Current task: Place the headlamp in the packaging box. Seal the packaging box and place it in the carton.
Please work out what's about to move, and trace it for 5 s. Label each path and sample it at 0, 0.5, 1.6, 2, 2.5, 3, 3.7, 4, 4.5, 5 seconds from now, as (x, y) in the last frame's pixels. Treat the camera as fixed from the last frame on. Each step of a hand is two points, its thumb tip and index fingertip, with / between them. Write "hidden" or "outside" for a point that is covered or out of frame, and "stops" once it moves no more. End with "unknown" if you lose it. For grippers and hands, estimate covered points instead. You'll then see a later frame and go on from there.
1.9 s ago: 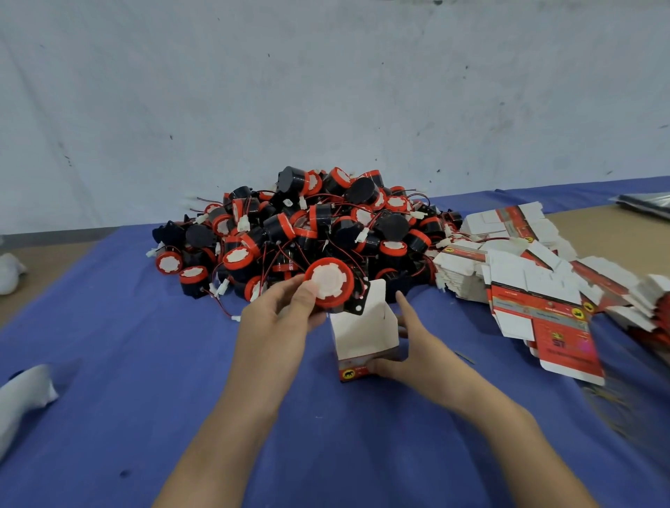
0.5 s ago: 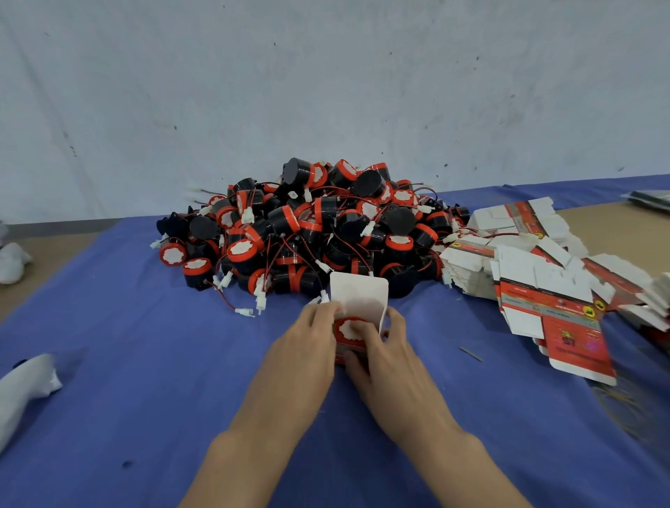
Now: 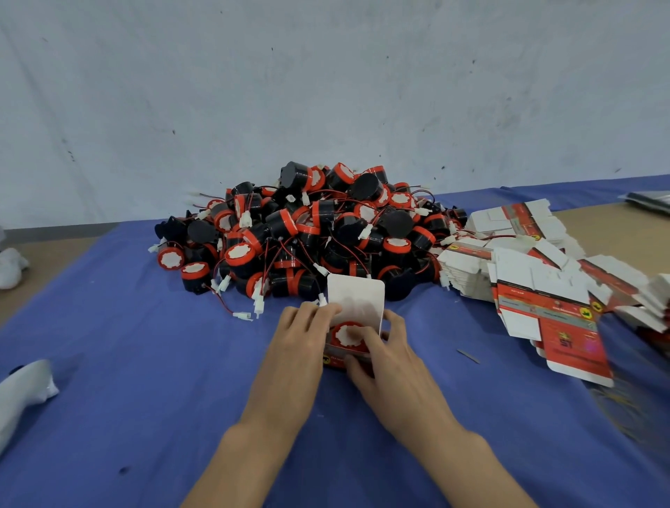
red and white packaging box: (353, 323) (353, 323) (344, 346) (345, 347) (345, 347) (345, 348) (346, 354) stops
left hand: (307, 359)/(337, 309) (322, 359)/(339, 317) (309, 311)/(318, 314) (320, 317)/(318, 315) (322, 332)/(317, 317) (324, 329)/(324, 302) (305, 336)/(337, 336) (341, 353)/(342, 330) (337, 344)/(347, 328) (336, 347)/(334, 346)
right hand: (345, 353)/(344, 329) (346, 352)/(345, 325) (381, 321)/(374, 320) (380, 321)/(375, 307) (375, 319)/(371, 309) (365, 334)/(363, 311) (382, 333)/(354, 331) (352, 351)/(348, 326) (358, 340)/(345, 332) (355, 343)/(355, 337)

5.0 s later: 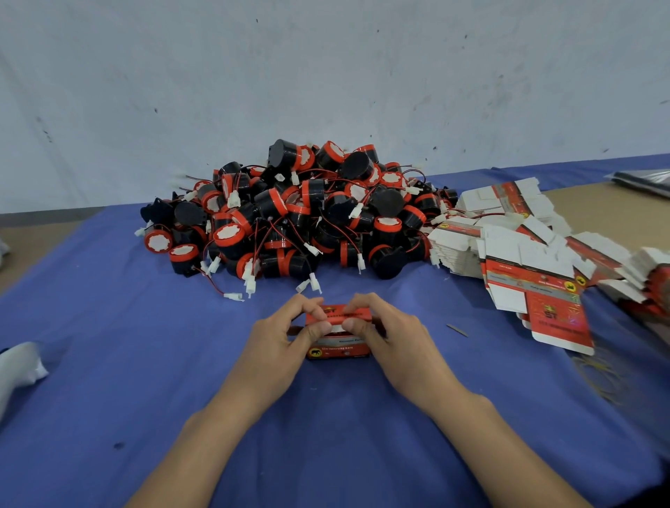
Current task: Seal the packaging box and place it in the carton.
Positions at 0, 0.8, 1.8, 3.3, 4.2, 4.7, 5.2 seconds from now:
red and white packaging box: (338, 333) (338, 332) (338, 332) (349, 306) (401, 292) hidden hidden
left hand: (328, 322)/(325, 321) (327, 326)/(327, 329) (324, 325)/(332, 324) (339, 288)/(348, 283) (366, 259)/(392, 269) unknown
right hand: (346, 319)/(346, 312) (348, 326)/(347, 324) (350, 336)/(346, 323) (356, 287)/(351, 285) (436, 256)/(402, 270) unknown

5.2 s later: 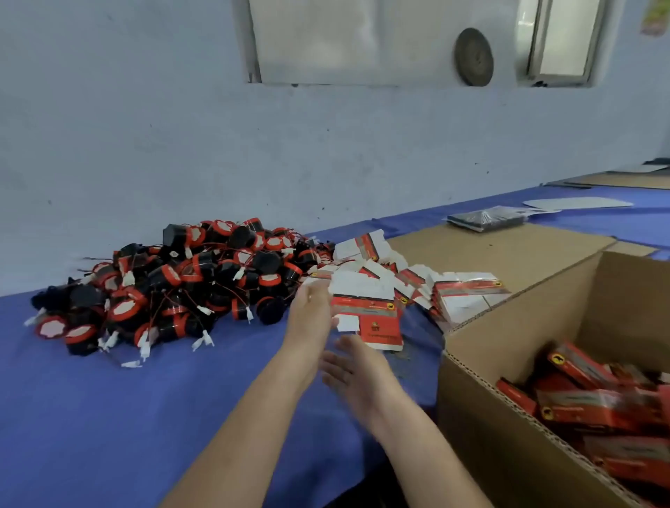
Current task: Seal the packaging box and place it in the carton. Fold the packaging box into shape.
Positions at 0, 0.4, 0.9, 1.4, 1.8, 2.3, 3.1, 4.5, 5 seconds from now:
red and white packaging box: hidden (331, 265) (331, 265) (337, 262) (326, 253) (318, 257) (313, 262) (320, 256) (327, 255)
stack of flat packaging boxes: (324, 291) (324, 291) (324, 291) (324, 291) (324, 291) (337, 290) (336, 303) (341, 293) (345, 297)
left hand: (323, 282)/(335, 284) (307, 273)/(316, 276) (322, 281)/(328, 281) (328, 280)/(332, 273) (320, 272)/(318, 282) (330, 289)/(328, 292) (306, 306)/(306, 312) (304, 277)/(308, 274) (335, 288)/(339, 282)
right hand: (345, 335)/(338, 338) (341, 319)/(353, 299) (358, 289)/(361, 287) (348, 287)/(347, 291) (348, 287)/(345, 292) (339, 288)/(335, 292) (345, 286)/(342, 289) (352, 294)/(350, 294) (353, 293)/(346, 293)

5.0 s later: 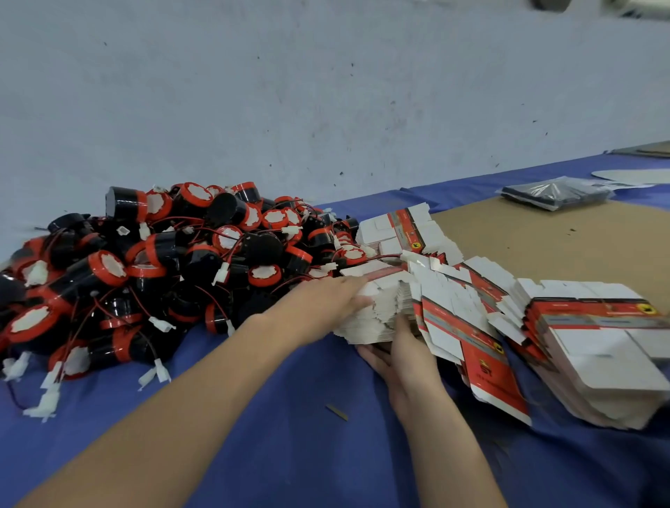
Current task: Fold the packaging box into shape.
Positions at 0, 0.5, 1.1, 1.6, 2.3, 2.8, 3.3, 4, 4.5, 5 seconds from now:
red and white packaging box: (379, 275) (279, 218) (187, 394) (141, 460) (152, 430) (119, 448) (103, 475) (154, 412) (37, 422) (87, 470)
stack of flat packaging boxes: (379, 311) (362, 311) stops
left hand: (364, 296)/(368, 284) (218, 219)/(250, 229) (124, 401)/(86, 352) (46, 464)/(33, 479) (167, 466)/(189, 431) (153, 487)/(139, 377) (121, 495)/(116, 372) (71, 450)/(110, 410) (90, 451)/(77, 369) (59, 459)/(132, 370)
right hand: (393, 307)/(380, 304) (371, 330)/(360, 331) (242, 406)/(232, 378) (243, 404)/(218, 370) (147, 415)/(181, 351) (139, 409)/(117, 393) (141, 423)/(104, 382) (124, 422)/(243, 322) (123, 493)/(111, 388) (83, 450)/(102, 367)

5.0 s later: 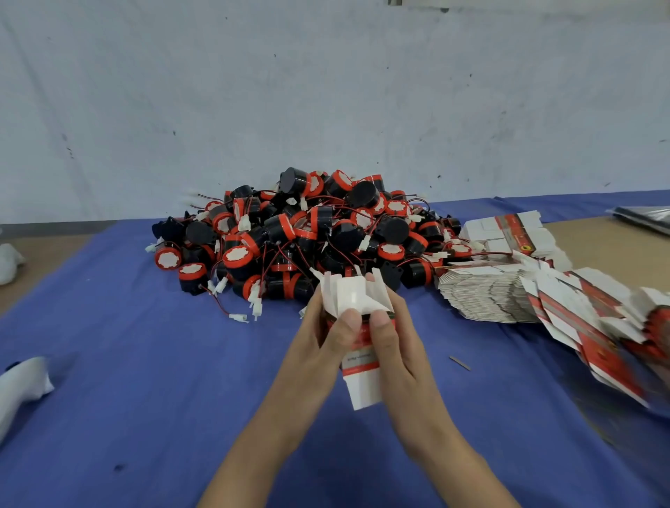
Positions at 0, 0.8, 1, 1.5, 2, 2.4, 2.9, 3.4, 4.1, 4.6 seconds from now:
red and white packaging box: (357, 330) (360, 350) (349, 355) (359, 357) (369, 354) (362, 353) (363, 354) (339, 328) (344, 343) (358, 360)
left hand: (361, 314)/(361, 285) (346, 330)/(355, 301) (334, 343)/(343, 315) (346, 328)/(355, 297) (347, 305)/(368, 301) (376, 336)/(375, 306) (365, 334)/(373, 306) (357, 321)/(367, 310) (300, 294)/(312, 281) (284, 245)/(275, 256)
right hand: (372, 312)/(360, 275) (356, 331)/(351, 322) (339, 353)/(350, 305) (365, 348)/(354, 314) (383, 346)/(369, 318) (350, 349)/(366, 299) (374, 346)/(376, 298) (379, 342)/(370, 284) (369, 338)/(369, 307) (400, 303)/(414, 269)

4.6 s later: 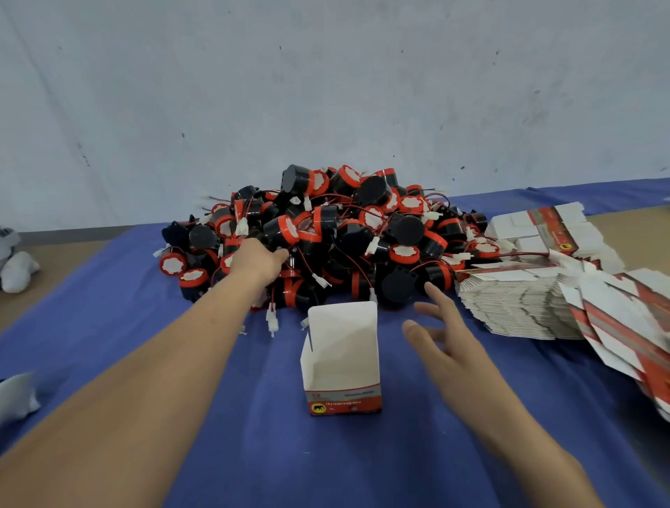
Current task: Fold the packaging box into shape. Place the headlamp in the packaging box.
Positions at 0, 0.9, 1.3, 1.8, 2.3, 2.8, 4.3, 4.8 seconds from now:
red and white packaging box: (342, 367) (342, 367) (342, 367) (342, 367) (342, 367) (342, 367) (314, 395) (318, 384)
red and black headlamp: (234, 263) (421, 281) (426, 244) (440, 279) (406, 332) (389, 323) (331, 378) (325, 380)
left hand: (284, 248)/(276, 261) (395, 296)/(407, 293) (354, 242)/(353, 236) (400, 325)/(404, 322) (397, 355)/(368, 345) (386, 353)/(387, 295) (306, 378)/(313, 358) (287, 369)/(299, 360)
right hand: (409, 318)/(427, 276) (461, 251)/(427, 227) (436, 246)/(408, 230) (480, 256)/(427, 250) (421, 288)/(397, 301) (421, 284)/(376, 298) (328, 407)/(322, 358) (324, 367)/(328, 348)

